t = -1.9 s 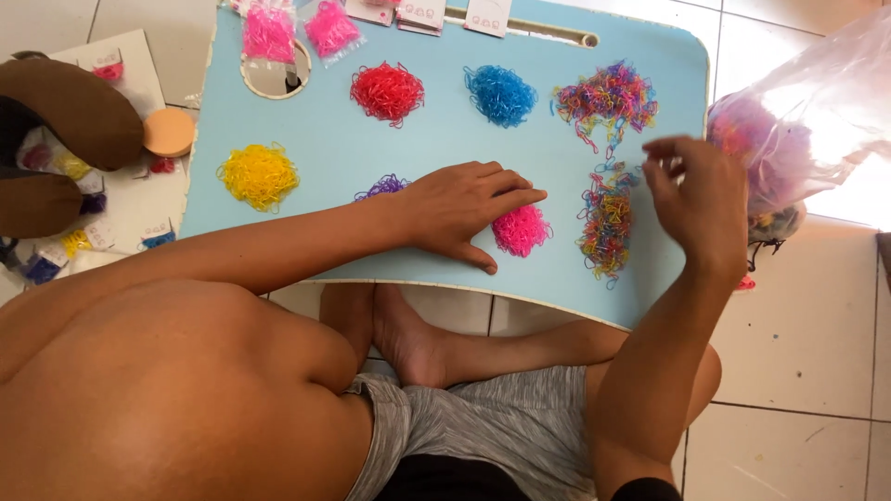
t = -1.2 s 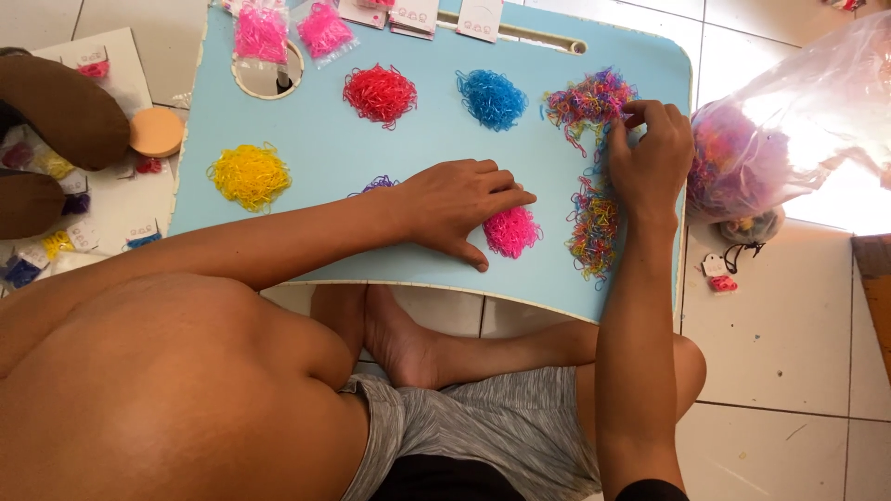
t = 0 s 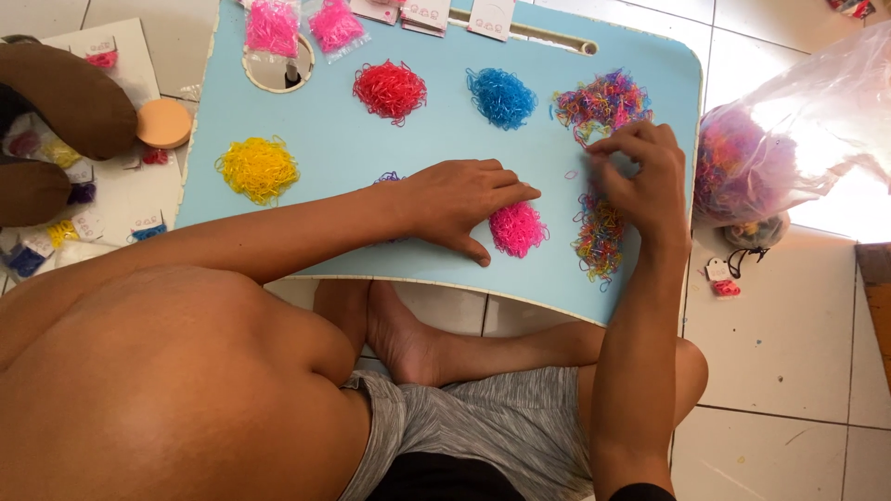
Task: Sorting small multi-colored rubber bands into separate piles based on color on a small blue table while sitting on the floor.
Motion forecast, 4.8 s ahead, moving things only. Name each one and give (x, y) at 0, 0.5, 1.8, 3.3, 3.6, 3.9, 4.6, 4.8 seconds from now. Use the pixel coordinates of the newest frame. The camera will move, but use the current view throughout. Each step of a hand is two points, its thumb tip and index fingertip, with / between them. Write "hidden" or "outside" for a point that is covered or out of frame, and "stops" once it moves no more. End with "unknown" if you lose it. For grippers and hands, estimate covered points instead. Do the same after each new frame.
small pink rubber band: (571, 174) (542, 176) hidden hidden hidden hidden hidden hidden
left hand: (482, 263)/(531, 194) (480, 261)/(533, 161) (482, 197)/(494, 136) (474, 202)/(493, 152) (473, 203)/(495, 154) (473, 202)/(493, 155) (479, 200)/(486, 156) (479, 196)/(488, 153)
right hand: (595, 155)/(589, 153) (549, 179)/(544, 180) (475, 194)/(490, 190) (639, 143)/(639, 129) (633, 134)/(636, 118) (629, 133)/(633, 131) (628, 130)/(627, 131) (634, 131)/(634, 131)

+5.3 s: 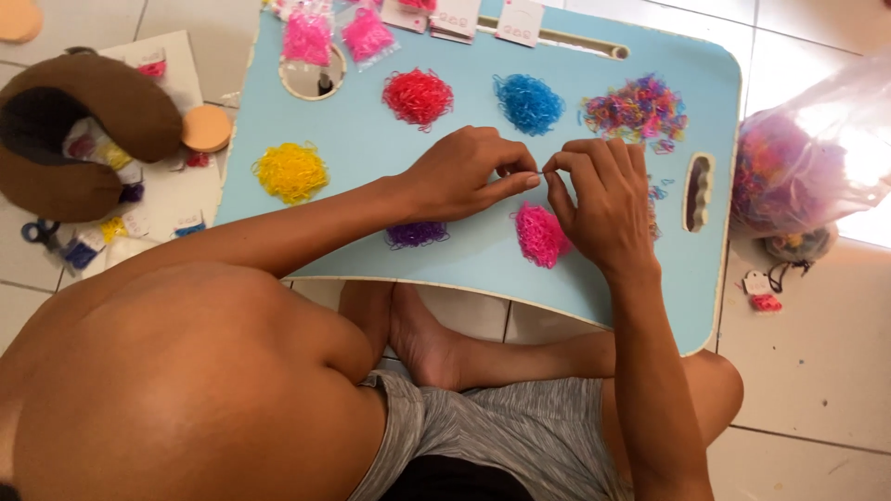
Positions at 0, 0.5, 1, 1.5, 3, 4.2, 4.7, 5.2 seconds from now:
small purple rubber band: (542, 173) (440, 187) (440, 192) hidden hidden hidden hidden hidden
small yellow rubber band: hidden hidden hidden hidden (530, 206) (316, 157) hidden hidden
small red rubber band: hidden hidden hidden hidden hidden hidden (611, 227) (529, 225)
left hand: (529, 181)/(527, 177) (422, 187)/(427, 184) (422, 193)/(428, 178) (427, 175)/(412, 159) (527, 214)/(532, 200) (290, 148)/(296, 144) (350, 156)/(350, 147) (498, 218)/(509, 202)
right hand: (552, 164)/(550, 167) (643, 148)/(639, 144) (700, 159)/(695, 149) (655, 185)/(641, 182) (521, 197)/(527, 198) (664, 205)/(676, 194) (613, 227)/(621, 222) (528, 224)/(525, 227)

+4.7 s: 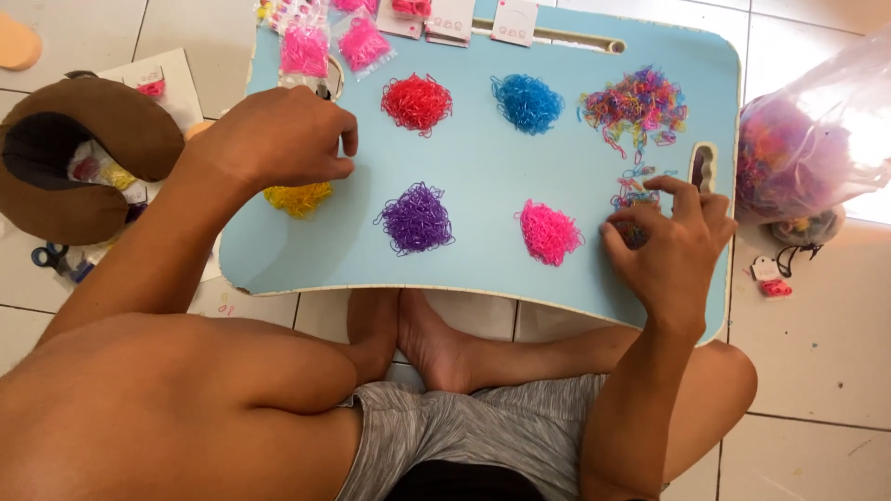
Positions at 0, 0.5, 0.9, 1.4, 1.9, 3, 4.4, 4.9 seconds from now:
small red rubber band: (606, 223) (520, 227) (497, 238) (488, 217) (412, 86) hidden hidden hidden
left hand: (336, 166)/(336, 156) (486, 222)/(498, 204) (489, 245)/(494, 232) (483, 212)/(487, 212) (403, 77)/(389, 86) (498, 231)/(491, 210) (481, 231)/(482, 210) (486, 228)/(488, 207)
right hand: (608, 222)/(616, 217) (519, 225)/(515, 228) (508, 240)/(493, 231) (491, 255)/(488, 221) (652, 212)/(653, 203) (665, 298)/(679, 290) (670, 210)/(671, 196) (675, 206)/(660, 198)

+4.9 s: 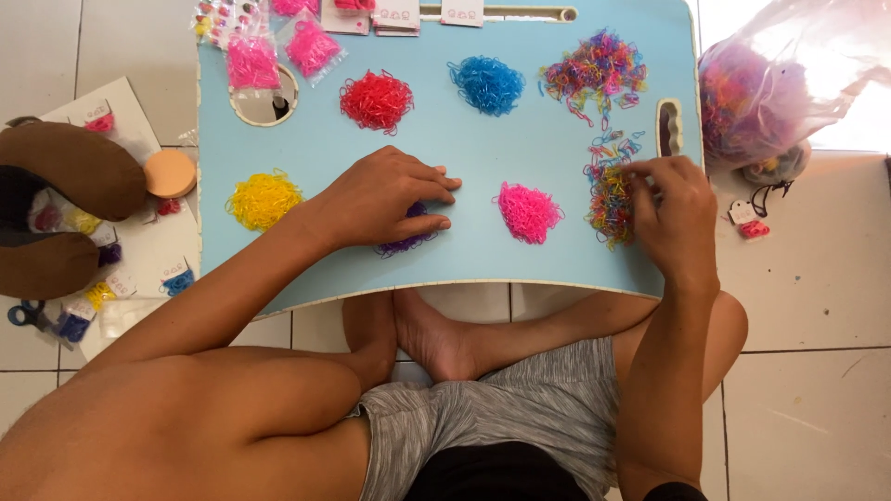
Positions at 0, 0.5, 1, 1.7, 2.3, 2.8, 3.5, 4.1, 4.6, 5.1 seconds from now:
small pink rubber band: hidden hidden hidden (623, 102) (628, 116) (567, 146) hidden hidden hidden hidden
left hand: (451, 223)/(451, 200) (448, 222)/(451, 199) (440, 222)/(446, 205) (435, 219)/(442, 202) (440, 213)/(446, 198) (439, 213)/(445, 198) (446, 186)/(441, 195) (446, 202)/(437, 202) stops
right hand: (638, 176)/(622, 170) (645, 145)/(638, 131) (627, 101)/(629, 87) (629, 108)/(636, 101) (638, 120)/(633, 111) (576, 156)/(570, 141) (468, 216)/(492, 173) (483, 199)/(491, 197) (600, 195)/(613, 180) (624, 187)/(626, 182)

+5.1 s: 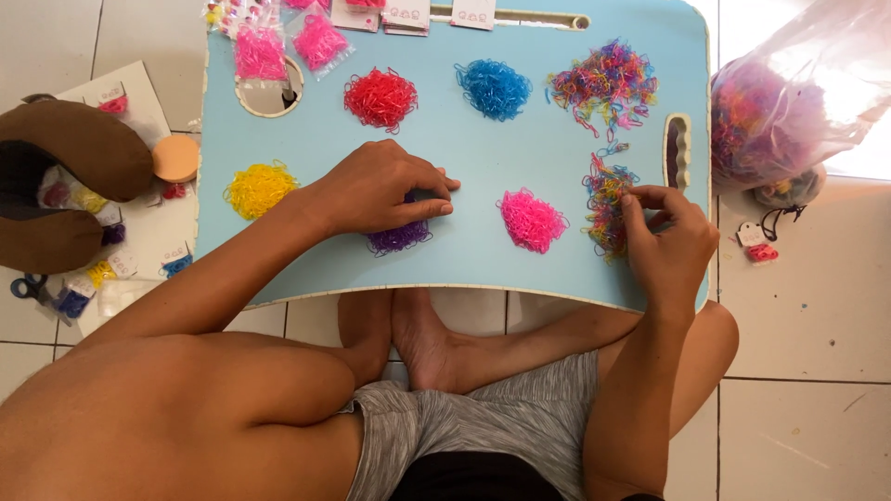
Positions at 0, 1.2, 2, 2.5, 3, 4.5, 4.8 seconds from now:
left hand: (450, 205)/(446, 201) (446, 206)/(442, 199) (438, 209)/(443, 195) (433, 208)/(432, 203) (431, 209)/(434, 203) (433, 205)/(437, 199) (443, 191)/(441, 192)
right hand: (630, 198)/(633, 193) (577, 191)/(588, 176) (649, 108)/(659, 104) (643, 115)/(659, 110) (644, 114)/(651, 118) (560, 176)/(563, 167) (558, 161)/(556, 163)

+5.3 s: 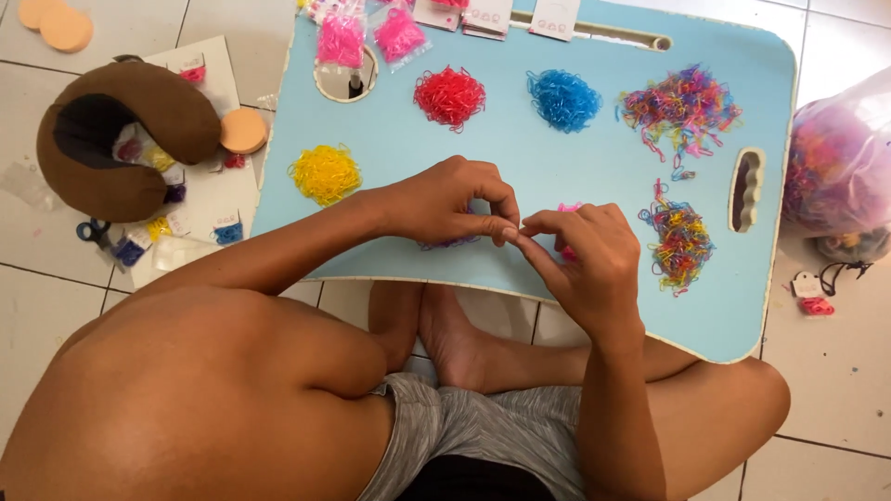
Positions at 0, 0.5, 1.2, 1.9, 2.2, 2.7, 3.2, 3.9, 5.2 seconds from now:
small purple rubber band: (517, 230) (456, 204) hidden hidden hidden hidden hidden hidden hidden
small yellow rubber band: hidden hidden (646, 235) (513, 251) (482, 275) (360, 149) hidden hidden hidden
left hand: (513, 232)/(498, 236) (449, 203)/(443, 193) (469, 264)/(495, 192) (503, 250)/(493, 254) (482, 272)/(468, 279) (353, 146)/(349, 147) (389, 220)/(367, 124) (384, 183)/(379, 152) (550, 164)/(559, 142)
right hand: (518, 228)/(525, 223) (684, 222)/(684, 209) (649, 238)/(648, 232) (513, 241)/(519, 243) (479, 270)/(491, 261) (548, 235)/(562, 209) (603, 223)/(630, 199) (727, 209)/(753, 199) (660, 192)/(669, 193)

